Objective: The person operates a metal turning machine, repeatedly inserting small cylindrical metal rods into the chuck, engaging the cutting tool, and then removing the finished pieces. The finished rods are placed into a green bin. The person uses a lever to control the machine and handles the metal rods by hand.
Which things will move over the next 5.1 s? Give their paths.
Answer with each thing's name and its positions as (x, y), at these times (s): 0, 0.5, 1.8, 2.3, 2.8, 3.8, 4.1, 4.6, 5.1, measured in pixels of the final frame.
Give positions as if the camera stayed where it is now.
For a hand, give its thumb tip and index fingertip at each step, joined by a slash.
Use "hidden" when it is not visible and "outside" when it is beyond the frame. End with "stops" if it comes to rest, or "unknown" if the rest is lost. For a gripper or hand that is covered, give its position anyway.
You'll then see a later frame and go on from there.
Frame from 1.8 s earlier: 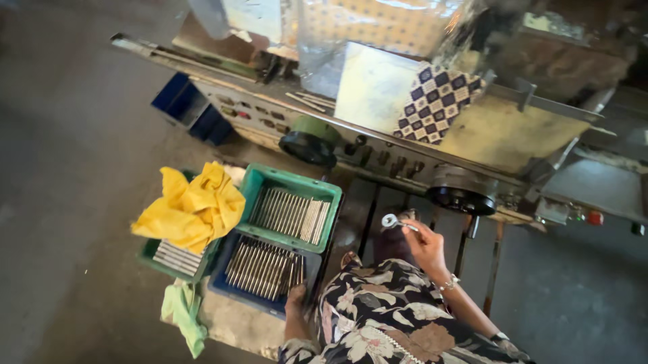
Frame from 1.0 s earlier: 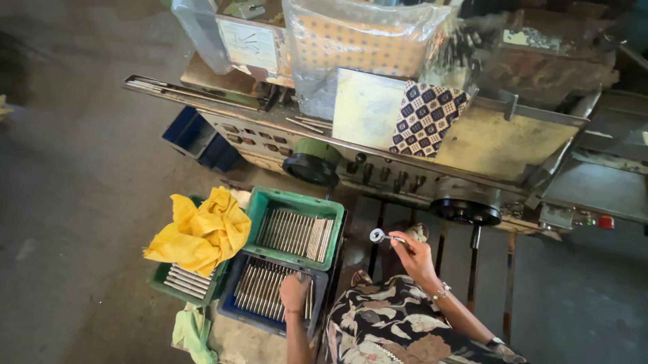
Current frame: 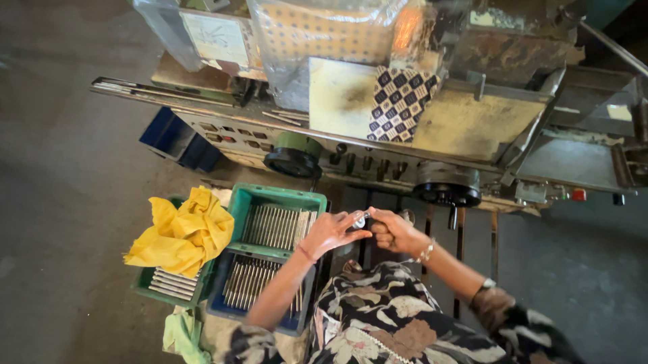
ring-shaped metal drive clamp: (359, 220) (344, 201) (347, 204) (350, 193) (311, 178) hidden hidden hidden hidden
small cylindrical metal rod: (356, 222) (336, 239) (344, 226) (347, 227) (309, 185) (426, 26) stops
long metal tailstock lever: (614, 47) (614, 47) (614, 47) (614, 47) (614, 47) outside stops
left hand: (366, 231)/(362, 210) (353, 199)/(349, 203) (364, 199)/(355, 199) (360, 194)/(356, 197) (322, 180)/(310, 178) outside outside outside outside
right hand: (374, 204)/(375, 216) (361, 213)/(369, 202) (373, 230)/(377, 237) (367, 214)/(380, 223) (470, 143)/(483, 154) outside outside outside outside

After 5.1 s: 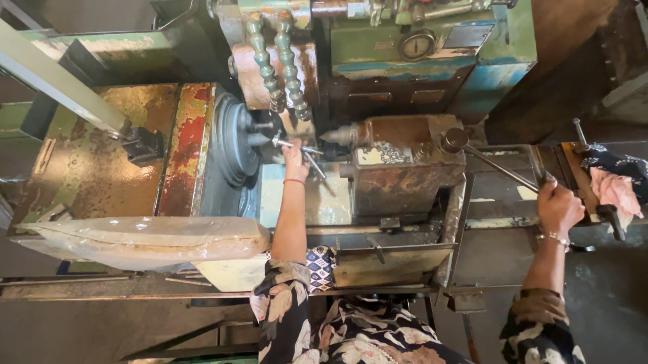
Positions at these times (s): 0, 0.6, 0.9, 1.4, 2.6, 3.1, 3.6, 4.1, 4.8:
ring-shaped metal drive clamp: hidden (280, 131) (276, 143) (272, 138) stops
ring-shaped metal drive clamp: (276, 141) (280, 135) (276, 147) (266, 146) (286, 204) (222, 360) outside outside outside
small cylindrical metal rod: (314, 165) (315, 136) (307, 144) (297, 139) stops
small cylindrical metal rod: (299, 148) (304, 139) (300, 147) (290, 144) (289, 214) outside outside outside outside
long metal tailstock lever: (504, 171) (504, 170) (503, 170) (502, 175) (500, 193) stops
left hand: (300, 134)/(292, 134) (308, 128)/(291, 123) (299, 132)/(284, 132) (288, 132)/(270, 132) (302, 210)/(301, 213) (233, 355)/(215, 361) outside outside outside
right hand: (552, 177)/(551, 189) (558, 178)/(554, 185) (557, 178)/(552, 184) (545, 185)/(545, 198) (480, 305)/(464, 302) (335, 320)/(330, 316) outside (437, 323)/(413, 321) (475, 307)/(465, 305)

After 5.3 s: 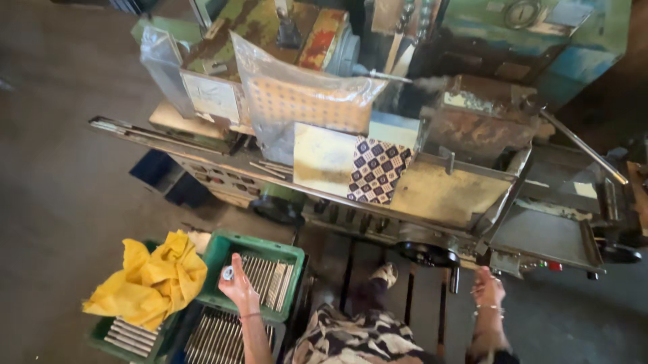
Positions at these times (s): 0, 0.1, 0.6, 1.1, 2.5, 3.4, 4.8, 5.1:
ring-shaped metal drive clamp: (228, 273) (232, 269) (265, 260) (253, 274) (351, 276) (324, 276) (309, 270) (317, 271)
small cylindrical metal rod: (228, 274) (232, 270) (265, 260) (254, 274) (245, 281) stops
small cylindrical metal rod: hidden hidden hidden hidden (253, 356) (263, 302) (306, 273) (315, 274)
left hand: (235, 255)/(240, 272) (241, 251)/(246, 268) (276, 245)/(275, 262) (264, 258)/(260, 273) (264, 339)/(263, 347) (273, 297)/(272, 301) (325, 271)/(319, 269) (335, 272)/(328, 270)
right hand: (490, 264)/(485, 262) (451, 254)/(447, 253) (289, 252)/(289, 265) (279, 253)/(272, 259) (369, 281)/(367, 278) (340, 280)/(339, 274) (327, 283)/(339, 275) (335, 283)/(346, 277)

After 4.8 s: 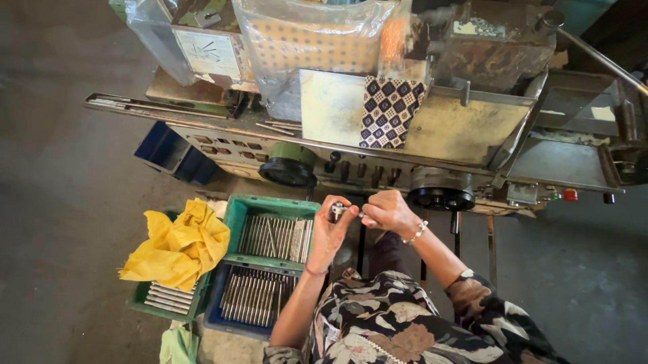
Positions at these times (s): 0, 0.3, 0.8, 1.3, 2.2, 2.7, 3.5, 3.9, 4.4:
ring-shaped metal drive clamp: (339, 209) (348, 209) (350, 215) (353, 219) (354, 223) (363, 207) (379, 154) (435, 72) hidden
small cylindrical metal rod: (337, 212) (346, 212) (350, 237) (350, 243) (350, 256) (355, 239) (370, 188) (412, 104) (411, 37)
long metal tailstock lever: (604, 61) (604, 61) (604, 61) (604, 61) (604, 61) (604, 61) (604, 61) (604, 61) outside
left hand: (356, 207)/(349, 207) (366, 208)/(358, 207) (366, 214)/(359, 212) (370, 216)/(364, 219) (362, 220)/(361, 226) (369, 205)/(370, 210) (387, 154)/(386, 159) (439, 72)/(440, 78) outside
right hand: (359, 220)/(369, 211) (367, 218)/(376, 211) (380, 252)/(396, 239) (385, 249)/(386, 252) (369, 231)/(375, 231) (377, 224)/(376, 233) (393, 170)/(404, 176) (515, 87)/(515, 86) (640, 63)/(634, 91)

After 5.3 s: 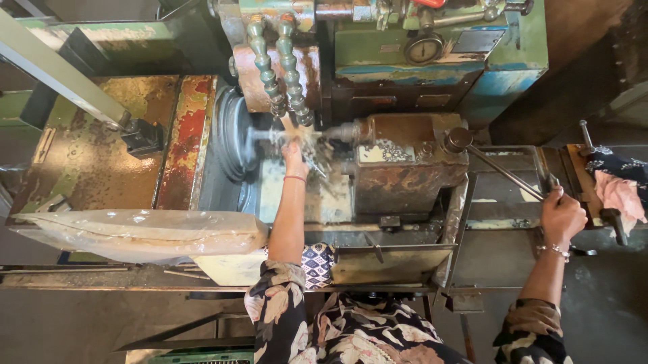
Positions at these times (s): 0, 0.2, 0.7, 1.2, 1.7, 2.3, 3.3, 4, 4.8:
ring-shaped metal drive clamp: (274, 135) (274, 135) (274, 135) (283, 126) (276, 136) (264, 145) (263, 145) (264, 130) (218, 348)
small cylindrical metal rod: (300, 135) (300, 135) (298, 135) (306, 141) (300, 142) (288, 146) (287, 145) (293, 136) (217, 355)
small cylindrical metal rod: (315, 166) (313, 165) (311, 159) (320, 145) (310, 135) (296, 135) (300, 134) (300, 134) hidden
left hand: (296, 129)/(296, 124) (295, 130)/(296, 126) (299, 130)/(290, 124) (311, 120)/(300, 119) (303, 125)/(289, 125) (285, 129)/(272, 131) (282, 126)/(270, 129) (280, 119)/(283, 128) (229, 343)/(217, 349)
right hand: (559, 183)/(554, 196) (560, 183)/(555, 195) (554, 192)/(551, 204) (568, 182)/(561, 193) (568, 183)/(563, 192) (562, 185)/(558, 198) (558, 201)/(553, 203) (503, 281)/(503, 293) (321, 318)/(319, 315)

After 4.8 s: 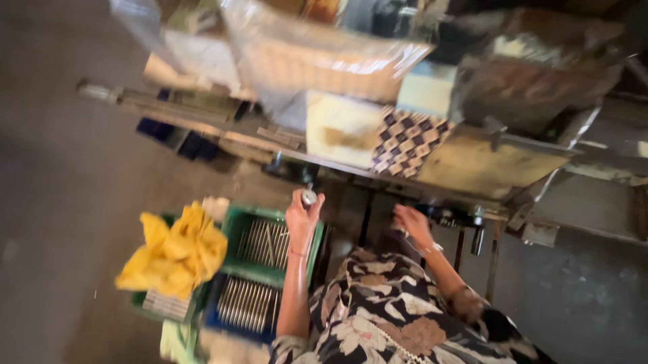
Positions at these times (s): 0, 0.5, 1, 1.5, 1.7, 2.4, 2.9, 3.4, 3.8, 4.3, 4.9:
ring-shaped metal drive clamp: (309, 197) (266, 244) (255, 258) (267, 219) (324, 220) (422, 256) (424, 259) (386, 243) (396, 253) (368, 253) (349, 252)
small cylindrical metal rod: (308, 202) (266, 246) (256, 259) (289, 245) hidden hidden hidden hidden hidden hidden hidden
small cylindrical metal rod: hidden hidden hidden hidden hidden hidden hidden hidden (288, 319) (284, 314) (344, 259)
left hand: (321, 195)/(309, 197) (276, 228)/(278, 245) (261, 235)/(263, 255) (291, 234)/(292, 237) (286, 251)/(287, 244) (284, 234)/(286, 233) (291, 233)/(289, 218) (292, 301)/(289, 315) (296, 299)/(292, 309) (285, 290)/(281, 291) (354, 262)/(347, 247)
right hand: (398, 205)/(393, 205) (292, 226)/(293, 236) (272, 240)/(267, 241) (290, 222)/(288, 216) (346, 224)/(343, 219) (439, 269)/(437, 265) (439, 273)/(439, 268) (402, 252)/(401, 247) (410, 263)/(408, 256) (381, 261)/(381, 254) (374, 258)/(367, 253)

